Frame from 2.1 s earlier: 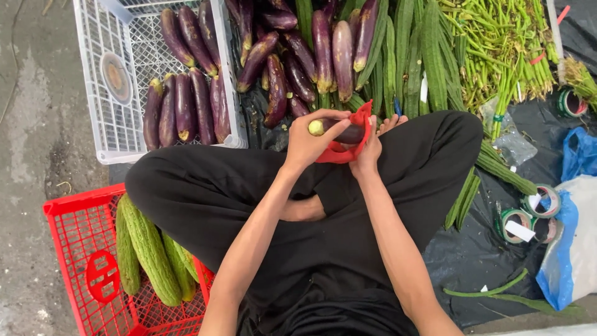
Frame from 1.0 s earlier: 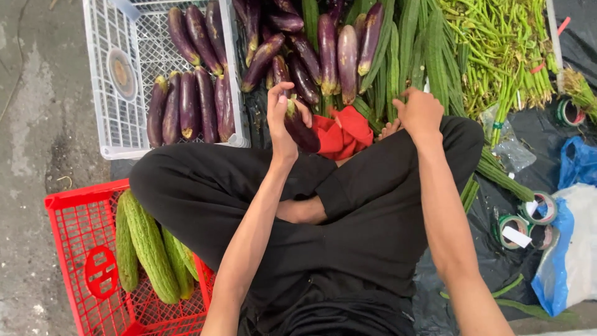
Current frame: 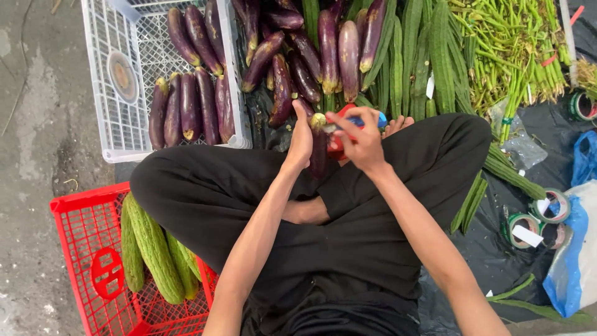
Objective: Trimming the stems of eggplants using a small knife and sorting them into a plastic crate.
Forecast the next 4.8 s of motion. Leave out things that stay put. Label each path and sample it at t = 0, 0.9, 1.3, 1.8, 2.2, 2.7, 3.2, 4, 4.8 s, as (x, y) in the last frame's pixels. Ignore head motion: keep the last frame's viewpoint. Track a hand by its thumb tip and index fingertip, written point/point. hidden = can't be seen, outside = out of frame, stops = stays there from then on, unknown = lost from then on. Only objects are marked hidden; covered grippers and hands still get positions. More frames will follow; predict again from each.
small blue-handled knife: (357, 122) (368, 110) (356, 125) (373, 112) (360, 119) (358, 122) (344, 128) (358, 128) (355, 131)
left hand: (299, 91)/(317, 111) (311, 111)/(327, 129) (310, 112)/(321, 128) (318, 110)/(330, 136) (315, 107)/(328, 137) (317, 108)/(331, 136) (303, 108)/(321, 135) (303, 107)/(319, 134) (308, 108)/(326, 134)
right hand: (334, 133)/(329, 113) (361, 108)/(360, 89) (329, 138)/(344, 129) (354, 106)/(364, 117) (344, 127)/(358, 127) (333, 129)/(350, 129) (334, 131)/(333, 119) (330, 141)/(332, 127) (327, 147)/(335, 112)

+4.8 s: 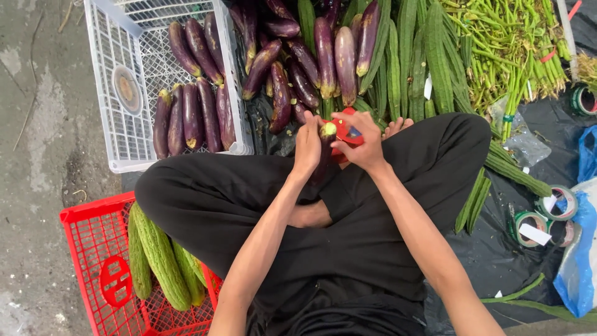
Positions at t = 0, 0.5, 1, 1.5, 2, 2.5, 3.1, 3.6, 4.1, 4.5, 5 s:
small blue-handled knife: (354, 133) (363, 132) (369, 134) (368, 133) (390, 123) (351, 131) (359, 130) (381, 117) (359, 131) stops
left hand: (307, 111)/(326, 136) (319, 116)/(334, 140) (317, 116)/(334, 139) (320, 118)/(334, 136) (326, 125)/(340, 130) (321, 128)/(336, 139) (321, 125)/(343, 134) (316, 124)/(336, 137) (316, 120)/(339, 136) stops
right hand: (326, 149)/(333, 114) (344, 125)/(346, 138) (340, 128)/(342, 127) (339, 130)/(343, 126) (384, 100)/(382, 89) (350, 142)/(338, 126) (331, 146)/(341, 124) (357, 113)/(369, 106) (330, 147)/(340, 127) stops

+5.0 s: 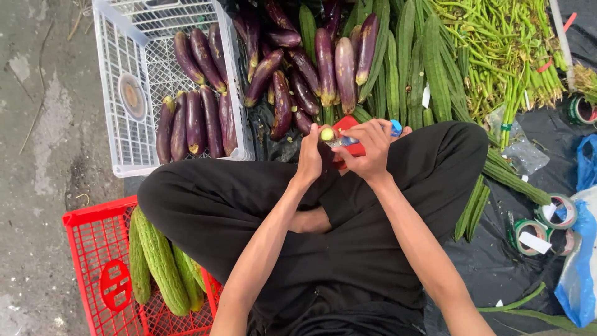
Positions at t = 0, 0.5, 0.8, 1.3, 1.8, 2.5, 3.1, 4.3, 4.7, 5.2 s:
dark purple eggplant: (326, 152) (326, 154) (327, 153) (327, 153) (328, 155) (329, 150) (315, 141) (318, 136) stops
small blue-handled knife: (360, 136) (360, 137) (360, 136) (361, 135) (363, 133) (363, 135) (366, 120) (358, 130) (364, 124) (358, 130)
left hand: (313, 125)/(340, 141) (313, 126)/(341, 144) (313, 124)/(340, 142) (313, 124)/(340, 149) (305, 130)/(341, 152) (362, 163)/(336, 148) (338, 138)/(334, 127) (339, 138)/(326, 132) stops
right hand: (329, 152)/(341, 133) (329, 153)/(342, 134) (330, 151)/(343, 132) (331, 148)/(343, 130) (334, 148)/(333, 133) (332, 146)/(333, 129) (344, 124)/(354, 96) (342, 123)/(350, 117) (351, 118)/(360, 111) (353, 121)/(372, 114)

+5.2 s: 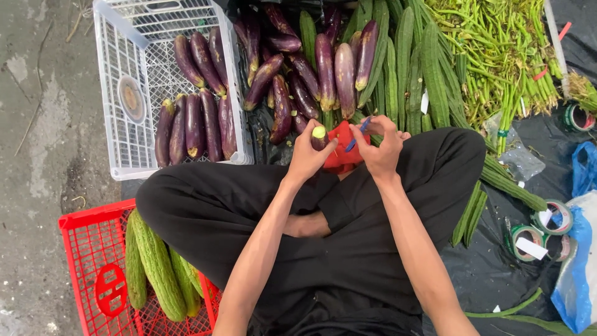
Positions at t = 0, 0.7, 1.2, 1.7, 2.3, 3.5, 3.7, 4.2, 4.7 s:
small blue-handled knife: (358, 134) (359, 135) (357, 136) (359, 131) (343, 136) (372, 124) (361, 130) (351, 137) (370, 125)
left hand: (337, 141)/(326, 137) (336, 142)/(326, 136) (336, 142)/(324, 136) (340, 140)/(330, 129) (336, 144)/(331, 120) (327, 144)/(325, 134) (328, 145)/(325, 136) (329, 149)/(328, 140) (336, 160)/(337, 148)
right hand: (352, 125)/(372, 119) (358, 126)/(369, 114) (355, 126)/(389, 94) (348, 125)/(368, 100) (332, 142)/(336, 126) (353, 122)/(357, 110) (342, 132)/(344, 121) (332, 142)/(334, 134) (349, 125)/(354, 113)

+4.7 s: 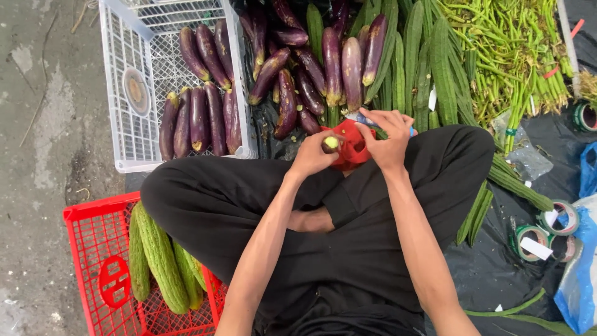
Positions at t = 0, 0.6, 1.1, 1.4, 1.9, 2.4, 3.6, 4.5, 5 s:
small blue-handled knife: (375, 122) (367, 129) (368, 130) (367, 131) (367, 131) (365, 132) (380, 105) (377, 105) (374, 106)
left hand: (340, 157)/(340, 145) (339, 154)/(340, 144) (340, 156)/(340, 145) (339, 157)/(340, 145) (339, 159)/(340, 148) (339, 157)/(338, 146) (333, 145)/(329, 134) stops
right hand: (353, 122)/(360, 110) (366, 118)/(378, 107) (366, 120)/(375, 107) (364, 120)/(374, 110) (366, 122)/(390, 95) (360, 123)/(396, 90) (347, 153)/(351, 130) (343, 150)/(347, 146) (345, 134)/(348, 130)

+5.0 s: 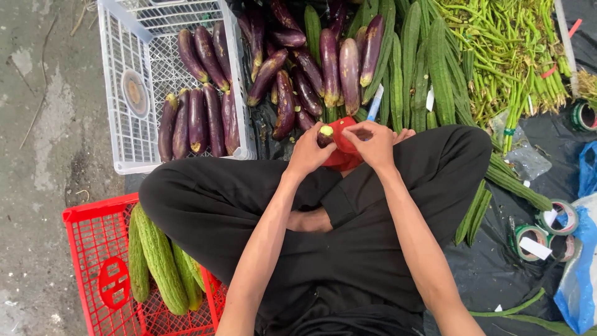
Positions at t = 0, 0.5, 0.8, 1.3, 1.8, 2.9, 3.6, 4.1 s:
dark purple eggplant: (325, 137) (325, 138) (325, 138) (325, 138) (325, 137) (336, 148) (341, 145) (320, 131)
red cloth: (343, 145) (343, 145) (343, 145) (343, 145) (346, 140) (351, 140) (357, 138) (372, 126)
left hand: (336, 146)/(330, 133) (337, 147)/(331, 133) (336, 147)/(331, 134) (337, 147)/(331, 134) (336, 146)/(330, 133) (340, 158)/(334, 139) (341, 159)/(335, 137) (324, 145)/(320, 135)
right hand: (345, 134)/(348, 130) (371, 118)/(372, 113) (390, 117)/(394, 115) (378, 122)/(398, 91) (349, 131)/(350, 127) (340, 132)/(336, 121) (354, 124)/(341, 115) (425, 106)/(419, 81)

